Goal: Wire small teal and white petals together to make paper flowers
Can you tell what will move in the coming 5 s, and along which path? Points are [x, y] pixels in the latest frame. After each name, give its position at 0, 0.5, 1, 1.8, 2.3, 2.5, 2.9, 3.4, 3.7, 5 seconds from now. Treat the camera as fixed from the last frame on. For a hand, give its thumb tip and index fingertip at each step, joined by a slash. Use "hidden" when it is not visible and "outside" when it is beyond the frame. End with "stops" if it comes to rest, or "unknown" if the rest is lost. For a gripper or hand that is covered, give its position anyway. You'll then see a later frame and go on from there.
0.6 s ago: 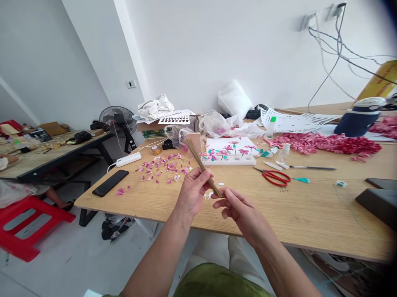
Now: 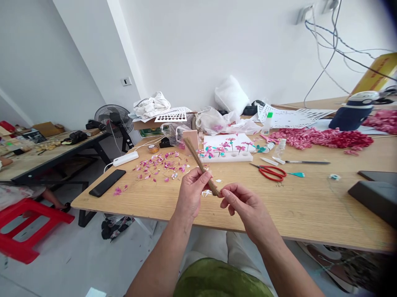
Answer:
bundle of brown floral wires: [201, 167] [207, 169] [205, 169] [205, 173] [206, 175] [206, 175] [204, 174] [204, 175] [199, 173] [132, 148]
single thin floral wire: hidden hidden hidden hidden hidden hidden [224, 198] [228, 194] [233, 194] hidden
left hand: [211, 173]/[212, 178] [217, 175]/[217, 182] [214, 175]/[214, 181] [212, 178]/[213, 185] [213, 178]/[216, 183] [213, 178]/[216, 184] [212, 176]/[214, 181] [211, 176]/[214, 182] [207, 174]/[209, 179] [143, 151]/[142, 155]
right hand: [223, 191]/[221, 197] [227, 189]/[226, 199] [222, 193]/[224, 203] [229, 190]/[228, 200] [229, 189]/[227, 199] [228, 189]/[228, 200] [228, 197]/[228, 197] [232, 196]/[233, 202] [237, 195]/[238, 201] unknown

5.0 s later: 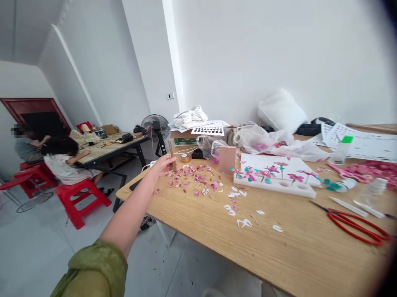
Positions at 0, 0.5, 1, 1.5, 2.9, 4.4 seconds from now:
bundle of brown floral wires: [172, 156] [172, 160] [172, 164] [172, 170] stops
single thin floral wire: hidden hidden hidden [312, 229] [323, 235] [318, 235]

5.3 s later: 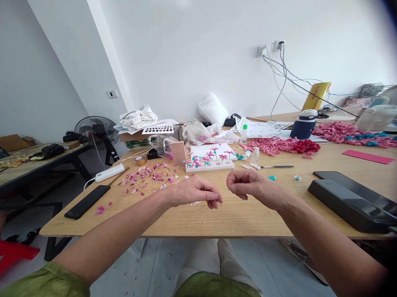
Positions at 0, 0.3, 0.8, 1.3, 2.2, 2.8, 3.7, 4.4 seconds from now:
single thin floral wire: [225, 191] [225, 192] [226, 193] [221, 189] [223, 190] [223, 193] [230, 196] [228, 199]
left hand: [221, 197]/[224, 206] [223, 199]/[226, 205] [223, 196]/[227, 199] [222, 184]/[225, 185] [224, 185]/[224, 185] [223, 186]/[222, 191] [225, 190]/[225, 198] [226, 192]/[225, 199]
right hand: [231, 189]/[233, 192] [230, 190]/[231, 194] [229, 188]/[230, 191] [219, 192]/[218, 196] [223, 191]/[222, 201] [225, 197]/[223, 201] [235, 197]/[234, 204] [231, 200]/[231, 206]

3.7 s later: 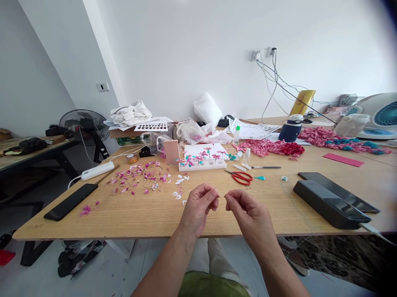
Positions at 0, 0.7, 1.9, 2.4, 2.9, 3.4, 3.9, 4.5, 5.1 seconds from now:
single thin floral wire: [222, 196] [220, 199] [226, 196] [223, 194] [226, 194] [224, 193] [217, 195] [206, 199] [226, 199]
left hand: [218, 190]/[218, 198] [219, 192]/[217, 199] [222, 193]/[223, 200] [209, 193]/[204, 202] [212, 195]/[213, 197] [213, 198]/[213, 204] [204, 202]/[204, 206] [205, 197]/[200, 204] [226, 202]/[223, 212]
right hand: [228, 197]/[226, 204] [223, 200]/[223, 206] [230, 198]/[232, 204] [241, 194]/[243, 201] [238, 190]/[241, 198] [235, 188]/[238, 196] [233, 190]/[236, 197] [246, 186]/[243, 187] [229, 191]/[226, 195]

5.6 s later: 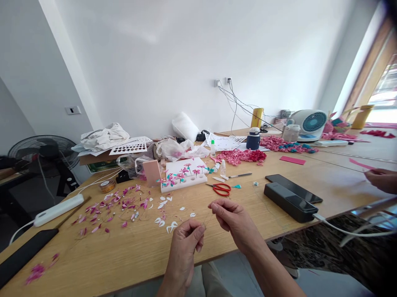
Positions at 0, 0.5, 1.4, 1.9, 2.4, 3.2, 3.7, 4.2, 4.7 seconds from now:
single thin floral wire: [208, 216] [214, 213] [213, 213] [203, 231] [206, 231] [202, 230] [197, 235] [195, 234] [193, 232]
left hand: [206, 226]/[203, 238] [205, 232]/[200, 245] [197, 234]/[196, 242] [200, 229]/[197, 240] [202, 228]/[199, 238] [201, 227]/[200, 226] [198, 224]/[194, 236] [180, 220]/[192, 224] [191, 222]/[191, 233]
right hand: [211, 203]/[211, 210] [227, 187]/[226, 193] [229, 194]/[228, 195] unknown

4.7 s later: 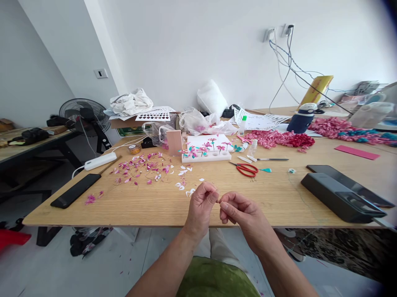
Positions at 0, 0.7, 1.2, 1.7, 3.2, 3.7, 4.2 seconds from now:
single thin floral wire: [218, 201] [214, 195] [224, 207] [223, 196] [229, 202] [230, 197] [228, 201]
left hand: [218, 192]/[215, 201] [191, 171]/[190, 175] [220, 193]/[223, 203] [190, 181]/[192, 186] [218, 194]/[214, 209] [217, 202]/[217, 195] [221, 203]/[210, 210]
right hand: [221, 202]/[222, 207] [231, 206]/[235, 213] [230, 212]/[224, 206] [248, 205]/[247, 213] unknown

